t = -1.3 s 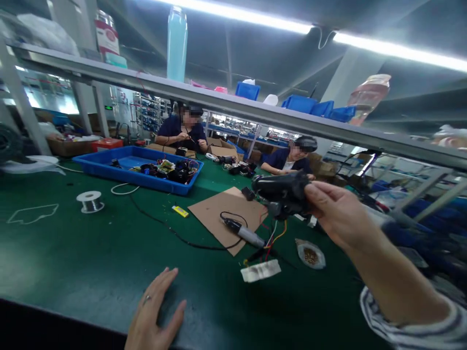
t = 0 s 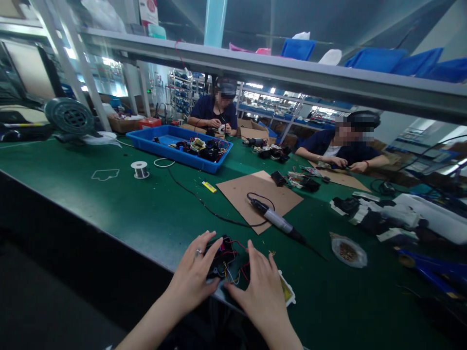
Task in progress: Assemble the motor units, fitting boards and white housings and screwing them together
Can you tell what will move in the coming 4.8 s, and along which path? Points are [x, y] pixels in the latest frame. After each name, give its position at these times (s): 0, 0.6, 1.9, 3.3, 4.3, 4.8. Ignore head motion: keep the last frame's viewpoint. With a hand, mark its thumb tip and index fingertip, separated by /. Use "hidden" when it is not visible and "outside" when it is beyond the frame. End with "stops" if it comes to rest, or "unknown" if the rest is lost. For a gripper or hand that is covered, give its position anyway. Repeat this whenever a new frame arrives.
black motor unit with wires: [220, 261] [224, 257] [219, 259] [215, 253] [219, 251] [219, 251]
white housing with circuit board: [285, 290] [257, 281] [244, 286] [240, 275] [242, 272] [248, 264]
left hand: [209, 271]/[221, 240] [238, 284]/[232, 281] [221, 278]/[224, 242] [212, 268]/[216, 250] [222, 272]/[216, 249] [222, 272]/[216, 249]
right hand: [229, 282]/[250, 241] [254, 279]/[250, 252] [239, 258]/[228, 253] [219, 247]/[220, 250] [231, 253]/[239, 247] [255, 262]/[254, 261]

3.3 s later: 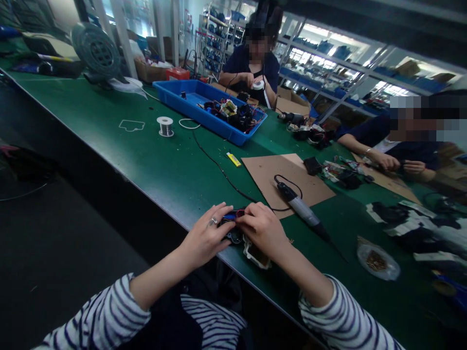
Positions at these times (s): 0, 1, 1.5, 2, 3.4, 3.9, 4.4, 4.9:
white housing with circuit board: [256, 253] [258, 250] [264, 244] [245, 261] [263, 249] [263, 242] [258, 251] [249, 253]
left hand: [228, 238]/[235, 223] [237, 244]/[234, 222] [237, 244]/[235, 223] [232, 242]/[235, 220] stops
right hand: [238, 222]/[238, 224] [251, 230]/[257, 226] [273, 245]/[271, 243] [248, 249]/[241, 256] [256, 260]/[263, 227] [258, 243]/[262, 243] [252, 255]/[251, 252] [235, 226]/[231, 221]

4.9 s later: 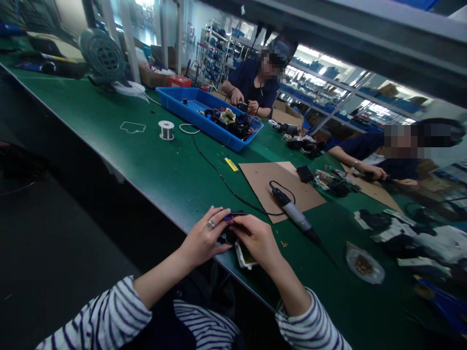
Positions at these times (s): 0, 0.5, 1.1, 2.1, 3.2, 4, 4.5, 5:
white housing with circuit board: [246, 256] [246, 256] [246, 256] [246, 256] [246, 256] [246, 250] [253, 254] [252, 239]
left hand: [229, 243]/[231, 223] [230, 243]/[229, 223] [231, 245]/[229, 224] [229, 246]/[230, 221] [230, 225]/[229, 223] [232, 225]/[235, 220] [231, 225]/[235, 222] [232, 219]/[234, 219]
right hand: [232, 228]/[228, 223] [227, 228]/[224, 225] [236, 231]/[234, 220] [234, 226]/[233, 223] [237, 226]/[232, 223] [240, 230]/[238, 219] [256, 263]/[253, 222] [269, 220]/[271, 215]

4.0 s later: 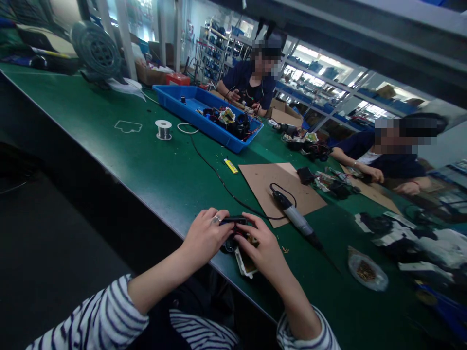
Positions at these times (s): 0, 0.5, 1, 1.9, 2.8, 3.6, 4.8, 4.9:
black motor unit with wires: [232, 233] [234, 234] [231, 230] [231, 231] [229, 231] [233, 230] [248, 234] [249, 235]
white housing with circuit board: [247, 260] [254, 264] [253, 246] [276, 234] [253, 244] [263, 236] [260, 222] [262, 223]
left hand: [232, 231]/[235, 225] [231, 231]/[235, 227] [232, 224]/[234, 224] [234, 224]/[237, 222] [233, 226]/[236, 225] [233, 226]/[234, 224] [254, 253]/[247, 231] [256, 251]/[248, 231]
right hand: [241, 236]/[238, 225] [257, 273]/[253, 228] [270, 226]/[272, 220] [246, 235]/[243, 239] [239, 226]/[244, 220] [265, 232]/[267, 211] [265, 227]/[261, 209] [268, 226]/[261, 209]

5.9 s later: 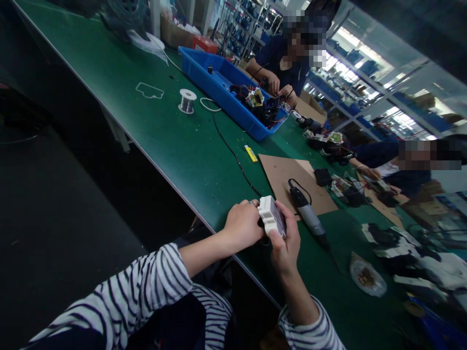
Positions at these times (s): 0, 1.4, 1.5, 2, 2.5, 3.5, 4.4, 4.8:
black motor unit with wires: [262, 228] [267, 231] [267, 232] [255, 229] [242, 225] [242, 225] [259, 240] [260, 256]
white housing with circuit board: [271, 217] [279, 217] [280, 222] [268, 233] [262, 241] [261, 238] [262, 266] [262, 292]
left hand: [263, 224]/[263, 217] [269, 226]/[268, 227] [270, 228]/[269, 228] [255, 234]/[261, 234] [238, 239]/[255, 205] [240, 243]/[253, 208] [254, 276]/[261, 230] [251, 287]/[252, 247]
right hand: [271, 228]/[276, 204] [273, 232]/[283, 203] [273, 238]/[288, 206] [260, 250]/[275, 215] [254, 253]/[268, 221] [257, 251]/[264, 219] [310, 311]/[299, 226] [305, 297]/[284, 229]

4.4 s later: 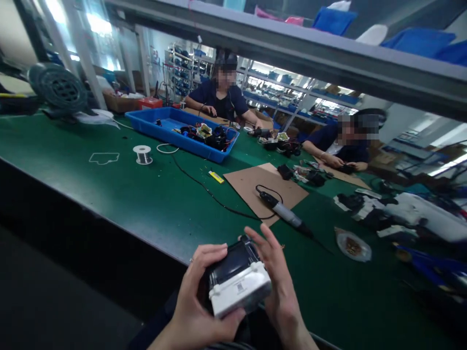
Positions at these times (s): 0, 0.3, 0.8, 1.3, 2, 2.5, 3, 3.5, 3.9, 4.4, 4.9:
grey and black electric screwdriver: [286, 214] [286, 214] [286, 214] [286, 214] [286, 214] [286, 214] [282, 208] [327, 192] [328, 187] [334, 188] [359, 192]
black motor unit with wires: [232, 264] [231, 282] [218, 260] [219, 257] [242, 238] [242, 242] [245, 244] stops
white housing with circuit board: [240, 290] [240, 319] [198, 271] [199, 274] [241, 250] hidden hidden hidden hidden hidden hidden
left hand: [240, 304]/[229, 254] [240, 318]/[223, 276] unknown
right hand: [283, 316]/[264, 233] [263, 306]/[246, 245] [190, 311]/[231, 296] [209, 302]/[233, 297] [253, 249]/[244, 225] [248, 254]/[244, 235] [283, 217]/[280, 201] [323, 198]/[310, 187] [309, 183]/[310, 178] [314, 184]/[315, 178] [331, 189]/[332, 179]

